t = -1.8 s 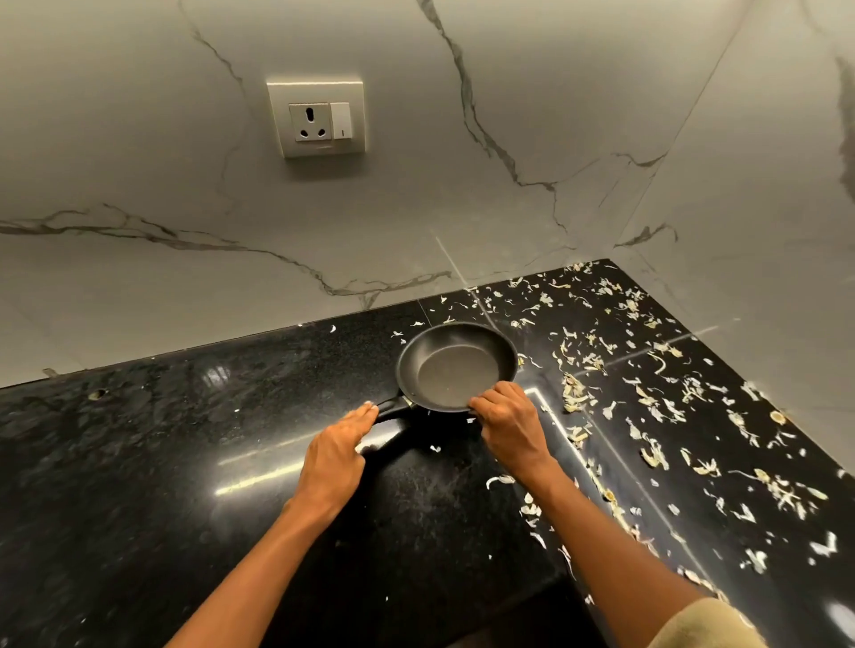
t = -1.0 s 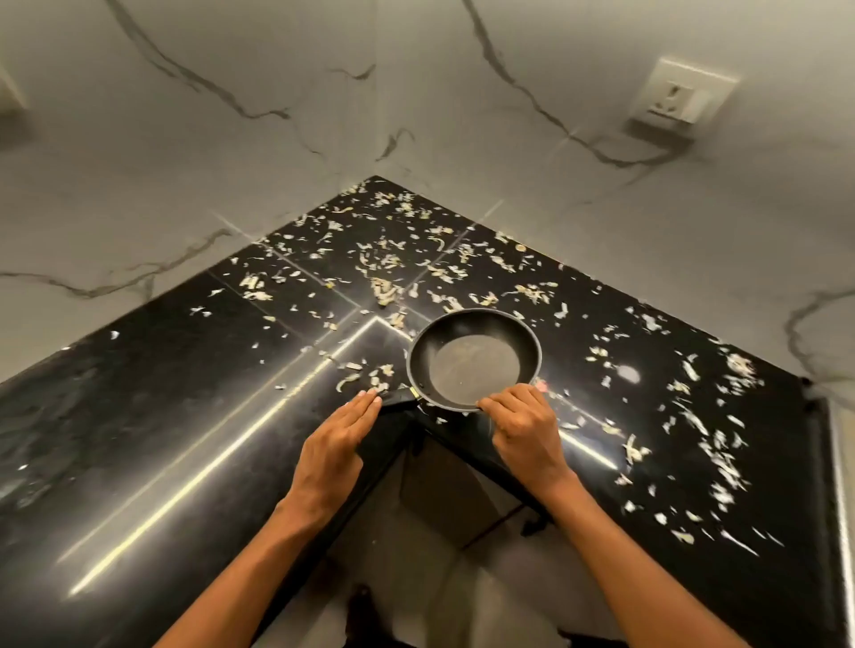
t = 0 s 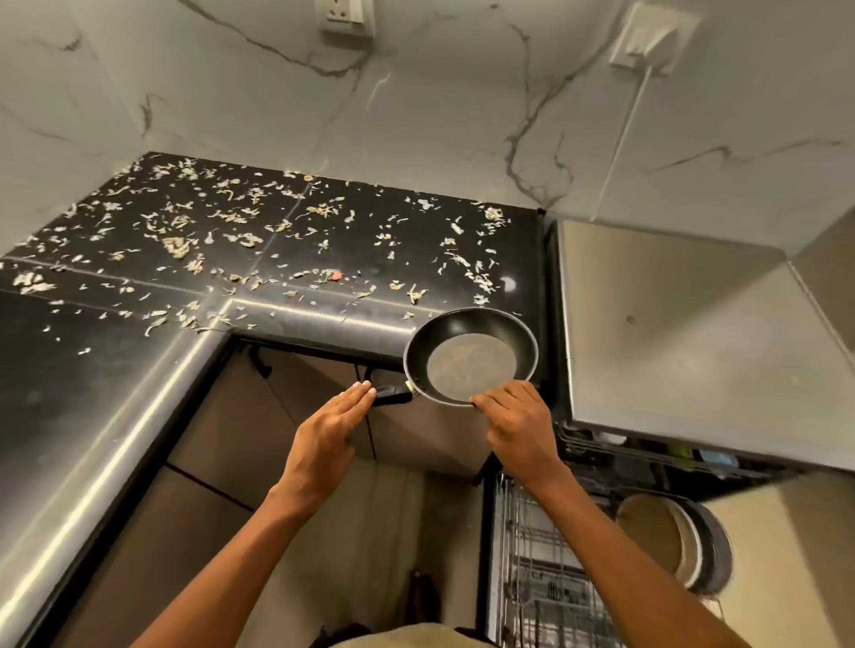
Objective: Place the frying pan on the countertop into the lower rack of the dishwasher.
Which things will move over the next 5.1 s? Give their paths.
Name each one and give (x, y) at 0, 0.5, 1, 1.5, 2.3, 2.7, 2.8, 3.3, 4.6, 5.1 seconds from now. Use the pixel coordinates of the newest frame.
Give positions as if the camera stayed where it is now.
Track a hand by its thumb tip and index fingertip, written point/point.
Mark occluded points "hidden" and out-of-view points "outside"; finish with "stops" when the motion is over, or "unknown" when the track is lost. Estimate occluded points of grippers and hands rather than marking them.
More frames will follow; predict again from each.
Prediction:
teal frying pan with black handle: (470, 357) (557, 504) outside outside outside outside outside outside outside outside
left hand: (324, 451)/(368, 395) (375, 556)/(435, 508) outside outside outside outside outside outside outside outside
right hand: (503, 413)/(479, 400) (583, 592)/(559, 565) outside outside outside outside outside outside outside/(658, 635) outside/(663, 629)

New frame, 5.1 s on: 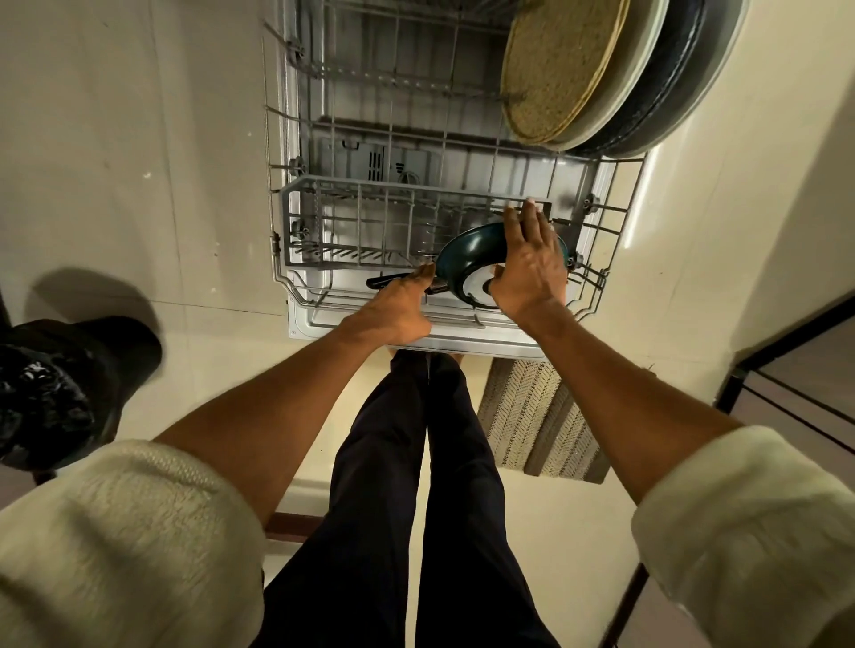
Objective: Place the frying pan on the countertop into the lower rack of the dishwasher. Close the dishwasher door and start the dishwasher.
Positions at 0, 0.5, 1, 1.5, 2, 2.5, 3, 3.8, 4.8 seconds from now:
teal frying pan with black handle: (486, 262) (505, 268) (510, 262) (510, 262) (510, 262) (510, 262) (510, 262) (510, 262) hidden
grey wire dishwasher rack: (445, 140) (445, 140) (445, 140) (445, 140) outside outside outside outside outside
left hand: (416, 327)/(437, 270) (422, 357)/(433, 304) (421, 351)/(419, 318) (414, 302)/(426, 292) (426, 157)/(437, 152) outside outside outside (363, 364)/(378, 355)
right hand: (501, 276)/(516, 204) (476, 343)/(491, 287) (489, 308)/(481, 310) (503, 280)/(493, 280) (533, 133)/(522, 144) outside outside outside (462, 357)/(442, 353)

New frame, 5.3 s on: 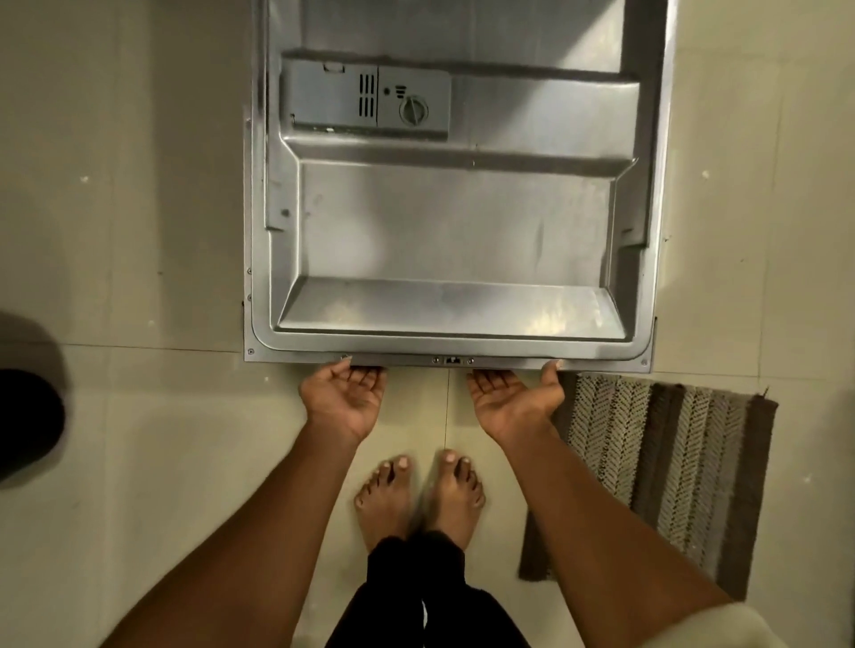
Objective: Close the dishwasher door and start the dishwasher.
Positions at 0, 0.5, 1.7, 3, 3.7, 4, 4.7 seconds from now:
left hand: (354, 368)/(360, 358) (341, 384)/(356, 366) unknown
right hand: (545, 356)/(492, 365) (558, 374)/(497, 376) unknown

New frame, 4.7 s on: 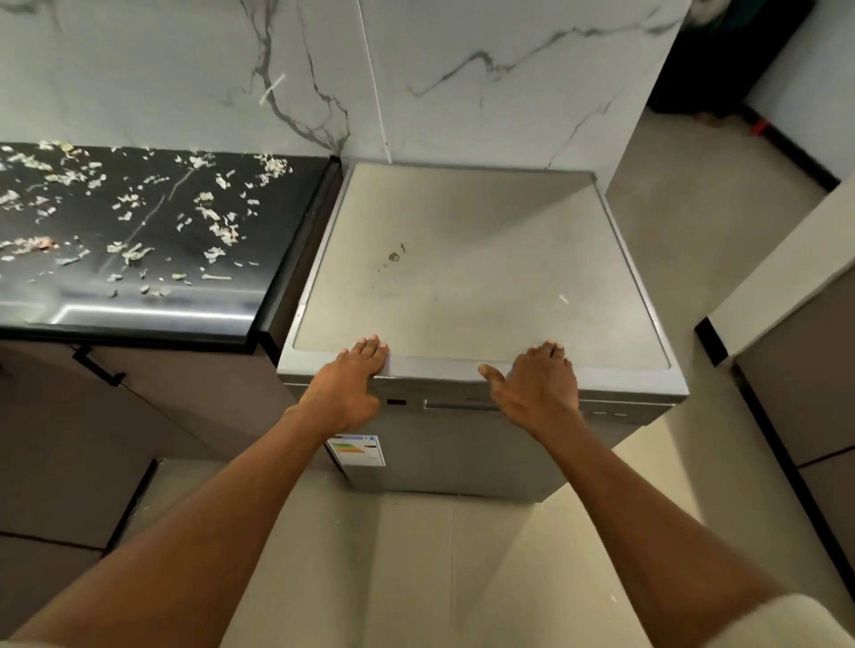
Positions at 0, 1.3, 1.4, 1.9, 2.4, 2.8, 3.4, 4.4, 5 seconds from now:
left hand: (370, 393)/(384, 334) outside outside outside outside outside (287, 98)/(278, 55) (265, 394)/(288, 344) (241, 414)/(285, 352)
right hand: (485, 361)/(536, 339) outside outside outside outside outside (313, 126)/(339, 88) (329, 414)/(348, 355) (302, 480)/(317, 409)

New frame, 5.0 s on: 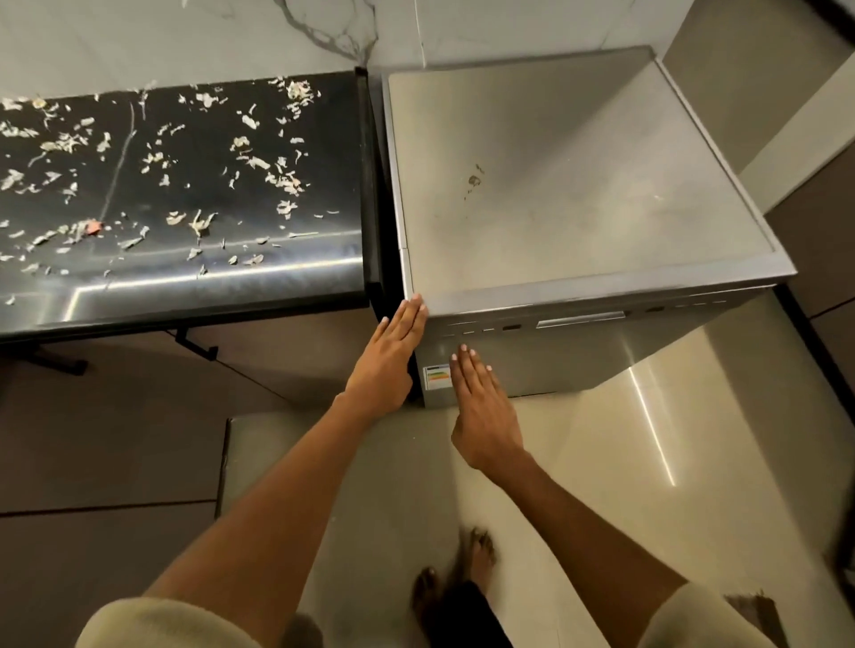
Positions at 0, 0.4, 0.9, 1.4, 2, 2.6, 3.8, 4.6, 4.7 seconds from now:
left hand: (391, 368)/(421, 304) (393, 368)/(417, 307) (401, 357)/(416, 307) (403, 362)/(415, 308) (409, 366)/(418, 310) stops
right hand: (459, 414)/(459, 351) (442, 405)/(444, 347) (446, 407)/(446, 349) (441, 411)/(446, 350) (464, 416)/(477, 355) (458, 409)/(479, 345) (453, 408)/(466, 345) stops

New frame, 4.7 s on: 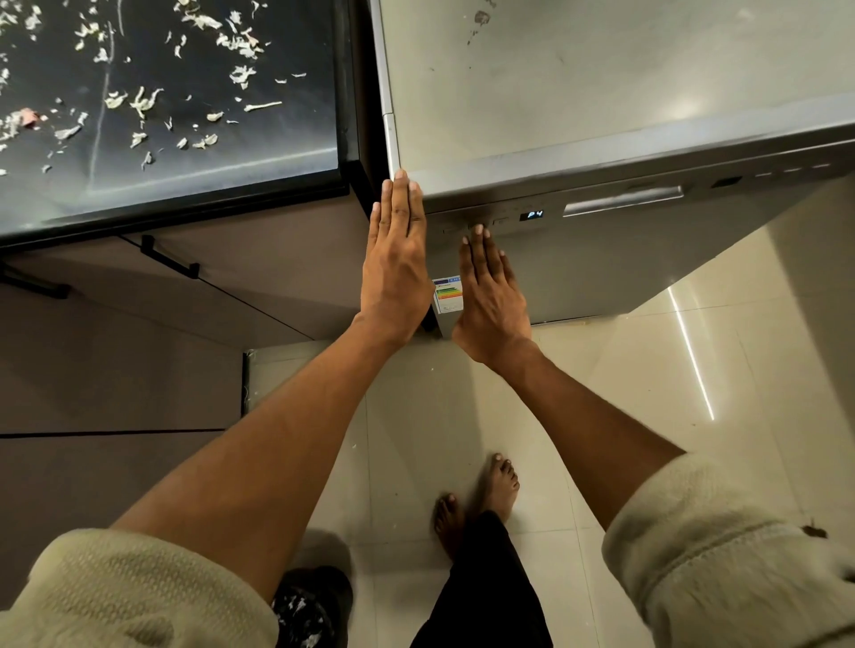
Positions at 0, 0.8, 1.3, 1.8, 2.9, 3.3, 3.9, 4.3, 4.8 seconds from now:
left hand: (401, 263)/(406, 184) (534, 245)/(537, 154) (666, 226)/(680, 130) (669, 230)/(677, 133) (669, 231)/(677, 133) (668, 234)/(681, 131) (482, 260)/(473, 169) (436, 267)/(430, 173) (450, 276)/(427, 175)
right hand: (462, 315)/(472, 240) (630, 303)/(643, 221) (760, 278)/(778, 198) (786, 266)/(824, 183) (775, 266)/(820, 183) (749, 266)/(758, 187) (621, 225)/(614, 137) (591, 229)/(596, 138) (587, 227)/(593, 137)

